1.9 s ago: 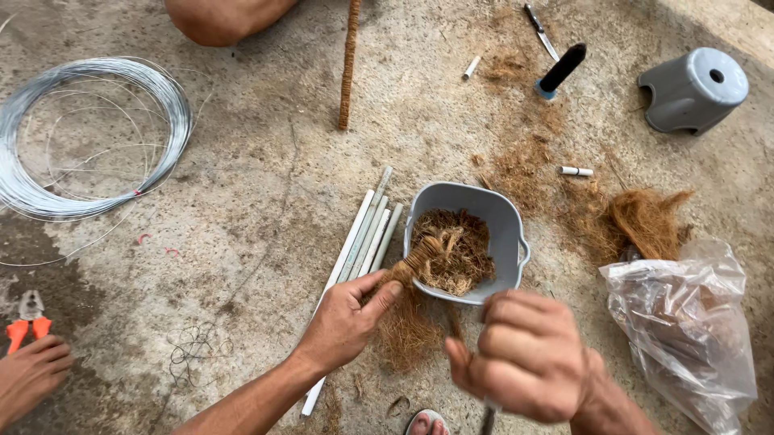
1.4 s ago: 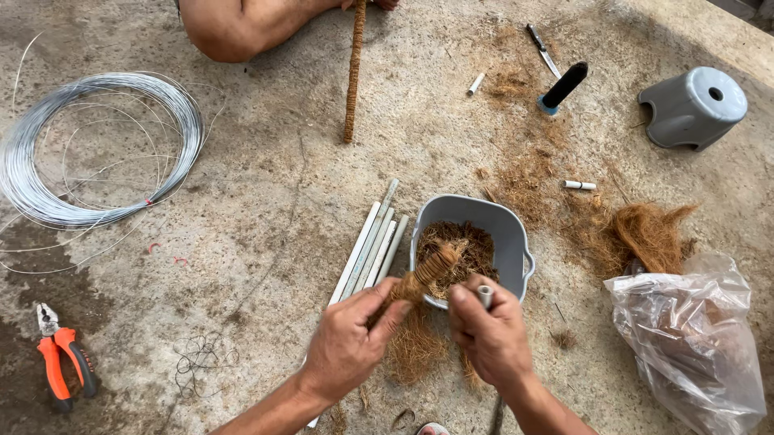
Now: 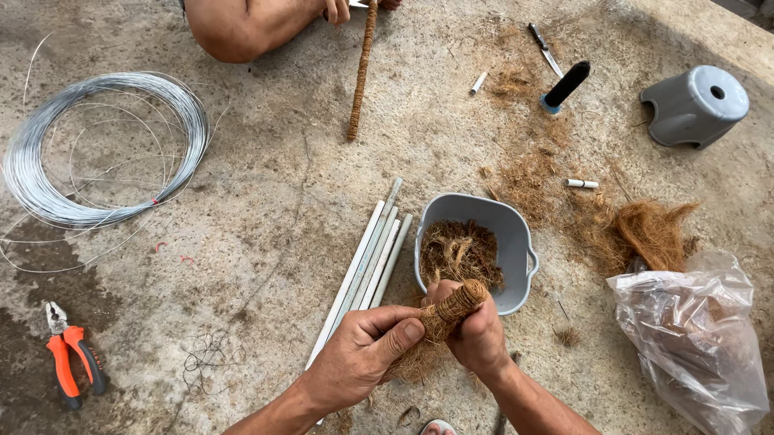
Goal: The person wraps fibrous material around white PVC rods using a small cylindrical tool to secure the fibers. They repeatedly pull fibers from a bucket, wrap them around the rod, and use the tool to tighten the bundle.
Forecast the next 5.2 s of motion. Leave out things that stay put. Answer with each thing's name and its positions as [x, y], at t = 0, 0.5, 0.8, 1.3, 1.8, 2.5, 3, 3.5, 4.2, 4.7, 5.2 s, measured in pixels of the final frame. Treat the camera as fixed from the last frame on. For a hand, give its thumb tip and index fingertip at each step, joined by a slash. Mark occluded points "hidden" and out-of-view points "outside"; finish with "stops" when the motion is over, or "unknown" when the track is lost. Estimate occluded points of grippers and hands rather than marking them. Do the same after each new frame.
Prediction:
PVC rod partly wrapped in coconut fiber: [411, 338] [411, 325] [360, 307] [358, 308] [331, 367] [328, 358] [313, 333] [294, 340] [316, 355] stops
short white tube winding tool: hidden [457, 307] [490, 320] [428, 419] [449, 292] [451, 245] [438, 308] [431, 387] [459, 289] [464, 284] [449, 305]
left hand: [414, 327]/[436, 329] [410, 317]/[432, 306] [370, 287]/[391, 279] [374, 293]/[380, 280] [423, 366]/[431, 343] [418, 362]/[414, 331] [375, 311]/[373, 290] [376, 304]/[366, 286] [413, 362]/[403, 318] [412, 359]/[399, 336] [407, 357]/[395, 333]
right hand: [479, 315]/[453, 324] [439, 314]/[441, 323] [461, 311]/[478, 335] [394, 382]/[435, 400] [411, 291]/[441, 286] [416, 259]/[448, 266] [417, 307]/[427, 330] [406, 354]/[434, 380] [423, 305]/[460, 303] [427, 301]/[455, 304] [421, 315]/[448, 329]

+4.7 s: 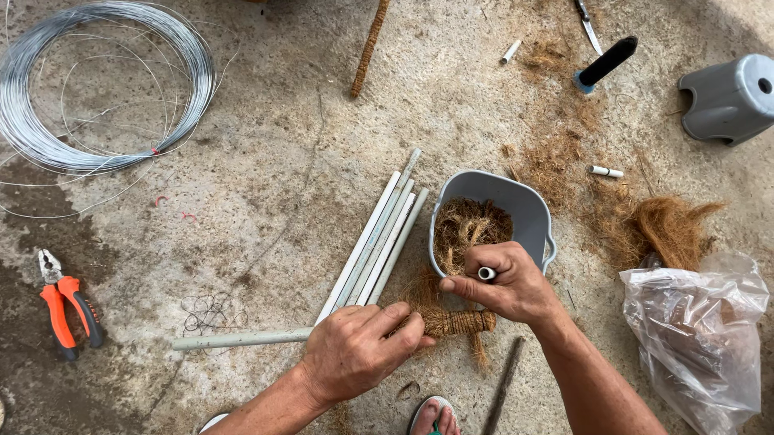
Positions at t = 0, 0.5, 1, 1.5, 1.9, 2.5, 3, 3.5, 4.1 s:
PVC rod partly wrapped in coconut fiber: [336, 332] [334, 332] [319, 323] [312, 331] [302, 340] [314, 340] [291, 345] [293, 341] [330, 343]
short white tube winding tool: [487, 274] [465, 291] [440, 342] [435, 358] [437, 352] [452, 341] [440, 370] [447, 341] [447, 311]
left hand: [428, 348]/[417, 323] [423, 345]/[413, 319] [408, 314]/[391, 291] [408, 324]/[401, 294] [409, 344]/[408, 317] [410, 370]/[406, 350] [404, 349]/[403, 328] [405, 375]/[402, 352] [406, 349]/[406, 327]
right hand: [447, 287]/[474, 293] [434, 298]/[460, 314] [413, 330]/[437, 351] [412, 337]/[431, 347] [431, 339]/[442, 341] [441, 329]/[436, 334] [423, 377]/[435, 370] [440, 343]/[444, 340] [428, 324]/[427, 334]

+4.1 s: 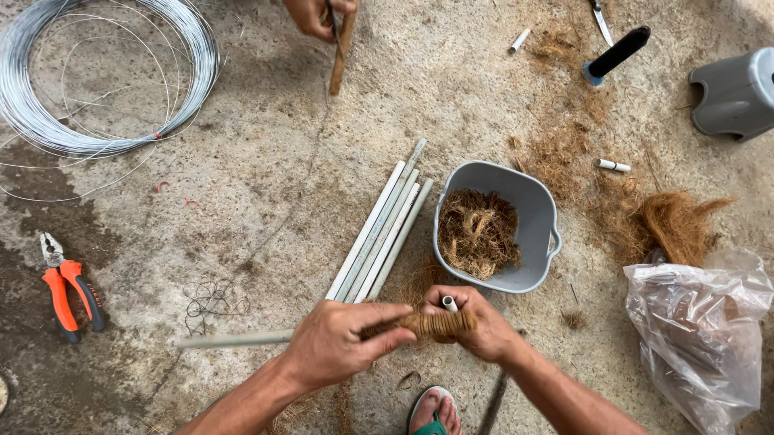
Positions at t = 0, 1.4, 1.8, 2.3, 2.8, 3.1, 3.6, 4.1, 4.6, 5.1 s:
PVC rod partly wrapped in coconut fiber: [333, 334] [312, 276] [285, 330] [311, 346] [336, 340] [348, 302] [335, 295] [333, 289] [298, 333] [327, 338]
short white tube winding tool: [450, 303] [417, 357] [436, 338] [468, 304] [468, 250] [450, 270] [450, 283] [417, 347] [437, 316] [458, 285]
left hand: [409, 341]/[409, 319] [339, 258]/[332, 254] [362, 278]/[355, 280] [417, 341]/[403, 331] [426, 342]/[414, 323] [382, 279]/[385, 280] [364, 269]/[368, 264] [366, 271]/[366, 270] [393, 306]/[387, 298] [414, 350]/[412, 338]
right hand: [430, 316]/[429, 326] [397, 348]/[423, 367] [414, 365]/[429, 369] [431, 282]/[457, 289] [433, 265]/[469, 268] [424, 271]/[447, 287] [419, 280]/[445, 303] [396, 334]/[422, 344] [416, 337]/[428, 337] [435, 320]/[468, 305]

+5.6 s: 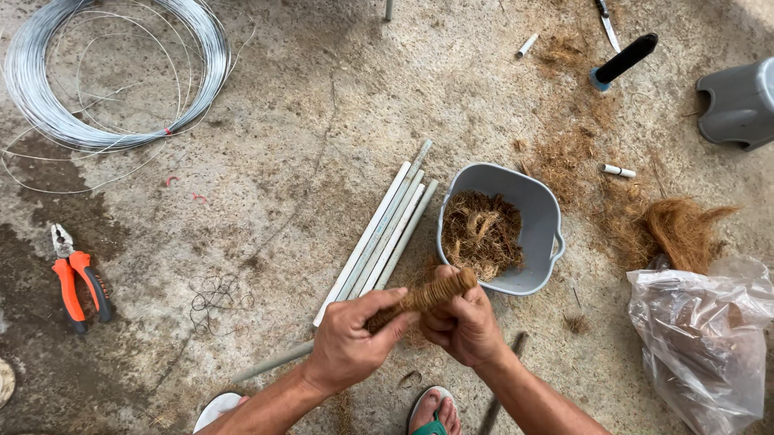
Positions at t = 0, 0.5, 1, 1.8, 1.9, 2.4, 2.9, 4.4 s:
PVC rod partly wrapped in coconut fiber: [363, 324] [355, 309] [390, 329] [389, 348] [389, 346] [383, 332] [371, 305] [313, 328]
short white tube winding tool: [458, 288] [451, 295] [473, 299] [464, 312] [463, 312] [461, 304] [453, 281] hidden
left hand: [412, 321]/[409, 297] [404, 302]/[398, 279] [391, 297]/[412, 294] [392, 304]/[404, 313] [391, 298]/[402, 310] [405, 311]/[399, 312] [387, 278]/[383, 282] [390, 295]/[383, 302]
right hand: [442, 296]/[442, 289] [416, 297]/[410, 298] [436, 314]/[425, 302] [430, 331]/[418, 308] [431, 330]/[418, 309] [442, 312]/[420, 291] [452, 277]/[449, 293] [430, 353]/[438, 351]

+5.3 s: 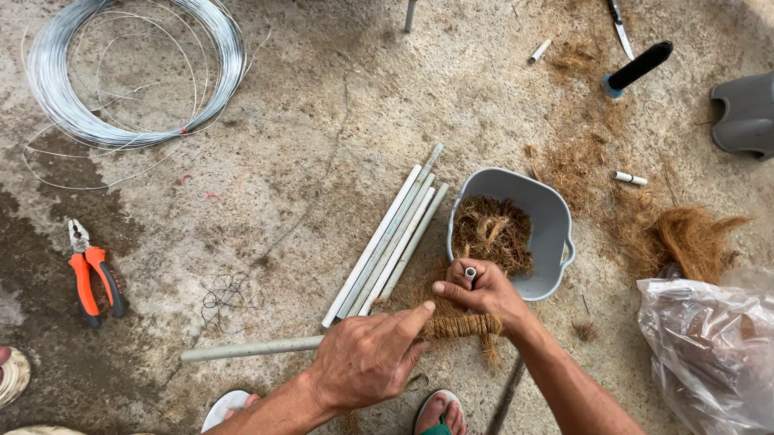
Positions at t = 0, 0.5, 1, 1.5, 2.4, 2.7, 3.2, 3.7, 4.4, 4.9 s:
PVC rod partly wrapped in coconut fiber: [345, 340] [333, 308] [310, 311] [318, 332] [348, 296] [339, 270] [324, 312] [340, 322] [343, 289] [355, 285]
short white tube winding tool: [470, 274] [425, 340] hidden hidden [456, 282] [452, 312] [456, 292] [460, 270] [420, 309] [444, 291]
left hand: [425, 348]/[424, 307] [385, 279]/[380, 267] [369, 267]/[363, 263] [404, 309]/[402, 312] [361, 251]/[372, 262] [353, 245]/[359, 245] [380, 277]/[374, 276] [413, 324]/[402, 329] [384, 265]/[373, 258] [397, 264]/[385, 249]
right hand: [439, 288]/[466, 292] [399, 339]/[424, 352] [389, 379]/[414, 378] [431, 301]/[449, 308] [430, 280]/[451, 301] [420, 307]/[445, 330] [418, 348]/[430, 347] [434, 278]/[459, 281] [397, 297]/[414, 311] [410, 272]/[410, 250]

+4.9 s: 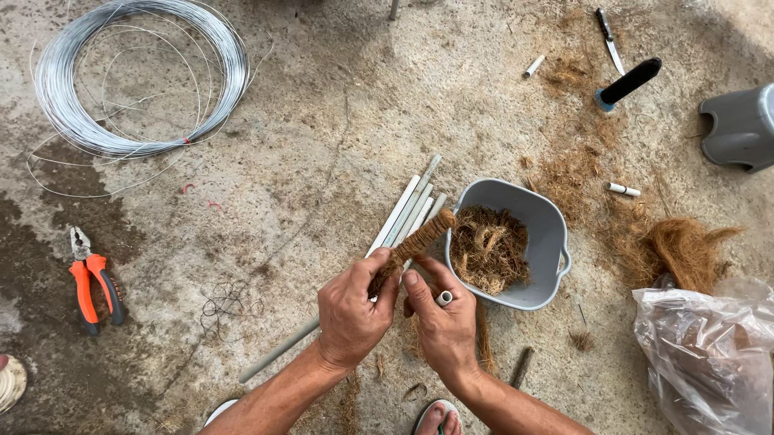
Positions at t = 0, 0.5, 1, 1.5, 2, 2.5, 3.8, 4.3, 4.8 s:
PVC rod partly wrapped in coconut fiber: [357, 292] [381, 296] [395, 302] [388, 326] [381, 317] [374, 302] [349, 270] [332, 310] [349, 321]
short white tube winding tool: [445, 298] [462, 298] [473, 301] [464, 305] [458, 305] [459, 292] [423, 361] [427, 352] [464, 250]
left hand: [398, 272]/[386, 256] [415, 300]/[409, 274] [397, 268]/[423, 264] [390, 294]/[417, 310] [393, 286]/[400, 299] [384, 272]/[401, 285] [372, 256]/[371, 250] [401, 297]/[397, 278] [425, 337]/[419, 307]
right hand: [410, 279]/[411, 258] [426, 285]/[416, 287] [430, 300]/[441, 315] [427, 311]/[434, 324] [438, 297]/[425, 283] [448, 282]/[442, 309] [401, 351]/[431, 358] [425, 320]/[434, 330] [430, 262]/[458, 262]

